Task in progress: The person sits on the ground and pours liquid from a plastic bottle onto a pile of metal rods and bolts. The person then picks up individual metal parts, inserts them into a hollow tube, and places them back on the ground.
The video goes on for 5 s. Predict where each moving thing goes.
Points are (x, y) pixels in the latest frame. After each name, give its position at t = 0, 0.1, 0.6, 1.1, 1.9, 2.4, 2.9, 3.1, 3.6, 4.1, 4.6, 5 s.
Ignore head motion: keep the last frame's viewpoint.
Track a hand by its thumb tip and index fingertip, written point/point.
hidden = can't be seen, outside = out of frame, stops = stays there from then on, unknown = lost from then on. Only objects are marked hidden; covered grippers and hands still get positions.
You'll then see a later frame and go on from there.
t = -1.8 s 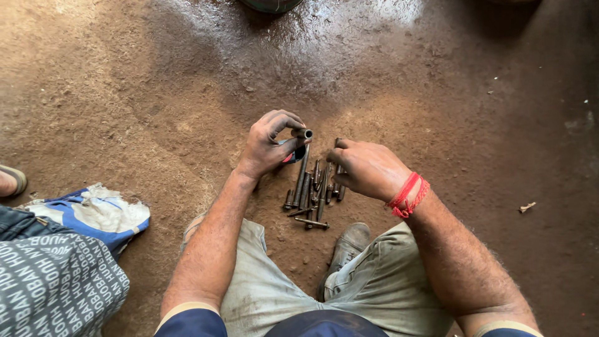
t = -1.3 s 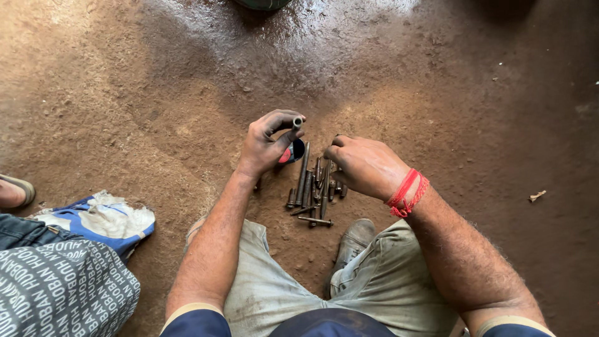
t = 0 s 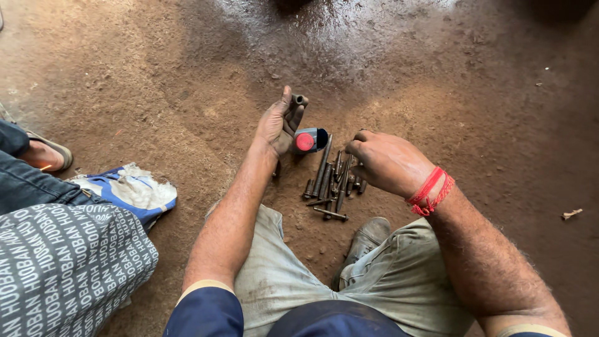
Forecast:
hollow metal tube: (298, 100) (297, 101) (297, 95) (305, 98) (311, 109) (313, 113) (313, 116) (316, 118) (322, 119) (304, 104) (309, 109) (301, 105)
left hand: (286, 90)/(292, 97) (285, 89)/(290, 96) (293, 95)/(301, 85) (303, 99)/(308, 86) (319, 114)/(309, 107) (312, 115)/(308, 108) (313, 117)/(311, 111) (313, 118)/(312, 112) (328, 126)/(323, 115) (301, 104)/(305, 101) (297, 105)/(306, 102) (291, 104)/(299, 99)
right hand: (353, 172)/(354, 157) (353, 172)/(354, 157) (353, 171)/(353, 157) (349, 171)/(351, 159) (347, 169)/(350, 160) (339, 160)/(325, 114) (332, 161)/(323, 118) (328, 160)/(323, 120) (340, 149)/(334, 102) (346, 143)/(346, 127) (344, 155)/(342, 142) (348, 168)/(345, 158)

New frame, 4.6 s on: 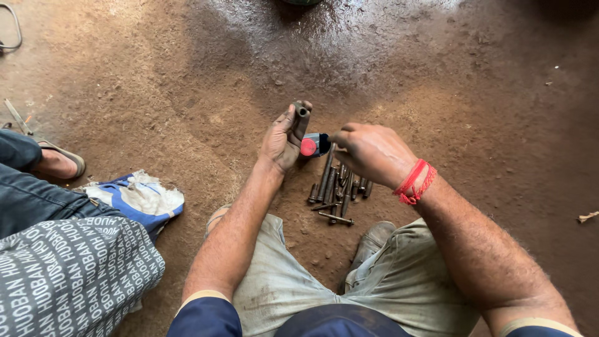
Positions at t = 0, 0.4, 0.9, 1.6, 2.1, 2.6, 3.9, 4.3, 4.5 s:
hollow metal tube: (302, 110) (294, 107) (292, 104) (311, 112) (317, 118) (311, 117) (305, 112) (308, 112) (308, 116)
left hand: (290, 108)/(299, 104) (285, 106)/(292, 101) (287, 106)/(292, 91) (308, 114)/(306, 93) (311, 121)/(311, 104) (308, 118)/(304, 108) (299, 116)/(299, 95) (312, 122)/(305, 104) (311, 123)/(306, 111)
right hand: (336, 155)/(334, 142) (342, 168)/(339, 159) (343, 170)/(341, 164) (343, 169)/(340, 163) (333, 139)/(344, 133) (326, 136)/(333, 130) (322, 132)/(317, 110) (336, 143)/(333, 123) (337, 142)/(336, 126)

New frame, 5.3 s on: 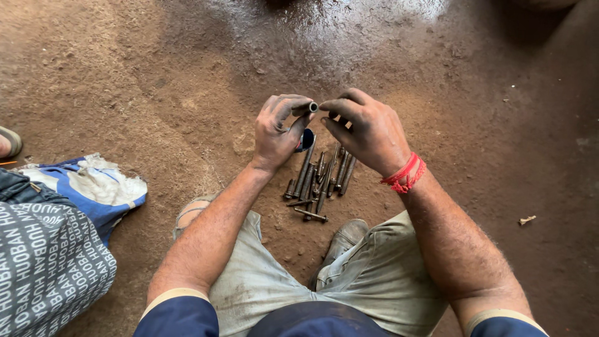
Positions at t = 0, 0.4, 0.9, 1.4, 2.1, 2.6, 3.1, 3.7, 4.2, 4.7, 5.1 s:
hollow metal tube: (310, 108) (303, 100) (302, 106) (304, 106) (299, 108) (298, 108) (298, 105) (302, 111) (301, 110) (305, 109) (332, 113)
left hand: (313, 114)/(310, 103) (310, 112)/(308, 97) (292, 102)/(303, 94) (296, 103)/(299, 92) (295, 103)/(290, 96) (289, 102)/(298, 97) (289, 98)/(296, 99) (299, 105)/(300, 99) (292, 103)/(301, 104) (299, 100)/(297, 96) (334, 119)/(334, 106)
right hand: (326, 122)/(324, 108) (332, 125)/(333, 115) (333, 127)/(336, 121) (335, 132)/(338, 126) (331, 136)/(333, 129) (330, 145)/(333, 136) (332, 148)/(337, 141) (333, 147)/(339, 142) (337, 146)/(339, 137) (343, 152)/(347, 144) (373, 170)/(380, 156)

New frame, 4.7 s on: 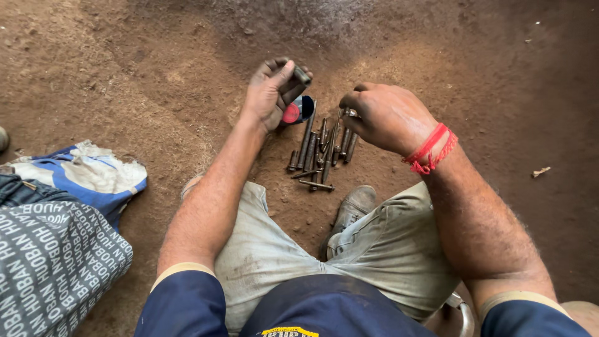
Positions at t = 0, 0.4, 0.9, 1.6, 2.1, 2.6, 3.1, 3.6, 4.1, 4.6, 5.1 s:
hollow metal tube: (299, 73) (329, 76) (330, 83) (330, 92) (331, 94) (335, 95) (341, 92) (341, 95) (344, 101) stops
left hand: (291, 64)/(288, 59) (332, 83)/(331, 67) (330, 90)/(326, 80) (328, 96)/(329, 86) (327, 97)/(335, 85) (333, 99)/(340, 89) (337, 97)/(344, 86) (341, 103)/(342, 93) (344, 112)/(340, 100) (342, 117)/(341, 104) (341, 108)/(341, 96)
right hand: (345, 119)/(348, 110) (380, 138)/(386, 121) (399, 154)/(409, 139) (397, 150)/(404, 138) (401, 140)/(408, 135) (411, 140)/(412, 136) (369, 137)/(354, 102) (364, 128)/(348, 100) (354, 123)/(350, 100) (347, 117)/(356, 110) (348, 123)/(351, 117)

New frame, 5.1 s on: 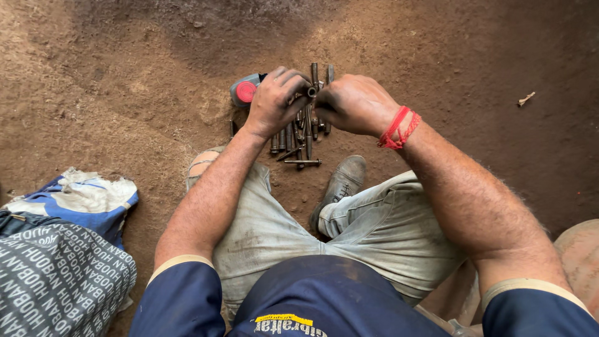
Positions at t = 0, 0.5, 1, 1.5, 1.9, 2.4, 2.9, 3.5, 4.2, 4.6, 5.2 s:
hollow metal tube: (310, 92) (276, 57) (268, 56) (260, 55) (252, 53) (267, 55) (284, 68) (299, 84) (318, 104) (318, 107) (278, 53)
thin dark metal rod: (301, 110) (301, 110) (301, 110) (301, 110) (294, 110) (324, 46) (306, 72) (298, 82) (315, 88) (325, 83) (331, 88)
left hand: (308, 98)/(304, 86) (289, 62)/(284, 55) (280, 60)/(268, 57) (269, 56)/(256, 55) (264, 52)/(253, 53) (274, 59)/(264, 48) (287, 73)/(282, 58) (304, 92)/(303, 75) (315, 108)/(326, 108) (316, 111)/(322, 108) (285, 60)/(278, 48)
right hand: (318, 113)/(320, 105) (337, 116)/(337, 105) (336, 115)/(335, 106) (290, 120)/(302, 118) (298, 119)/(305, 117) (342, 57)/(343, 49) (325, 81)/(325, 67) (311, 86)/(307, 69) (325, 81)/(321, 67) (341, 64)/(337, 52) (336, 88)/(341, 79)

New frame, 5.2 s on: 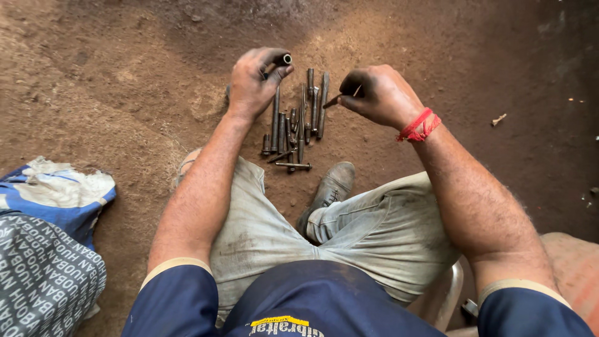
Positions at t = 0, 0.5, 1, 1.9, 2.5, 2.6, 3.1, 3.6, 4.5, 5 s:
hollow metal tube: (285, 60) (277, 66) (271, 57) (267, 57) (245, 48) (250, 49) (248, 45) hidden hidden hidden
thin dark metal rod: (339, 98) (338, 102) (323, 109) (310, 96) (304, 95) (303, 95) (281, 90) (278, 88) hidden hidden
left hand: (292, 68)/(285, 55) (271, 51)/(272, 47) (281, 56)/(271, 40) (277, 59)/(267, 50) (253, 50)/(247, 39) (256, 51)/(249, 39) (255, 49)/(243, 32) (255, 56)/(248, 58) (252, 66)/(248, 73) unknown
right hand: (342, 99)/(347, 91) (340, 105)/(344, 97) (326, 113)/(329, 103) (312, 99)/(315, 93) (307, 100)/(310, 92) (304, 99)/(309, 91) (281, 93)/(286, 88) (277, 90)/(280, 83) (282, 171)/(283, 169) (288, 145)/(288, 145)

